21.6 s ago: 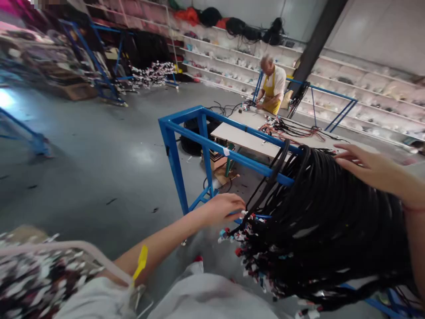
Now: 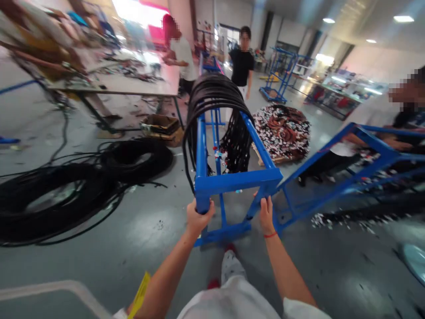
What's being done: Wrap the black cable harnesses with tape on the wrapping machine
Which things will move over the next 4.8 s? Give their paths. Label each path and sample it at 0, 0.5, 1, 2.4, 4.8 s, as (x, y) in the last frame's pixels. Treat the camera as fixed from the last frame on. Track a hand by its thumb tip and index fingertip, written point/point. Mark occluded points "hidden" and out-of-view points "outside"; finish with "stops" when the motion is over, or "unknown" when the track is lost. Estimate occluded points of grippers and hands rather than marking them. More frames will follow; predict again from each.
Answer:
blue wheeled metal rack: (232, 182) (239, 219) outside hidden outside
right hand: (264, 197)/(258, 195) (258, 260)/(260, 241) outside unknown

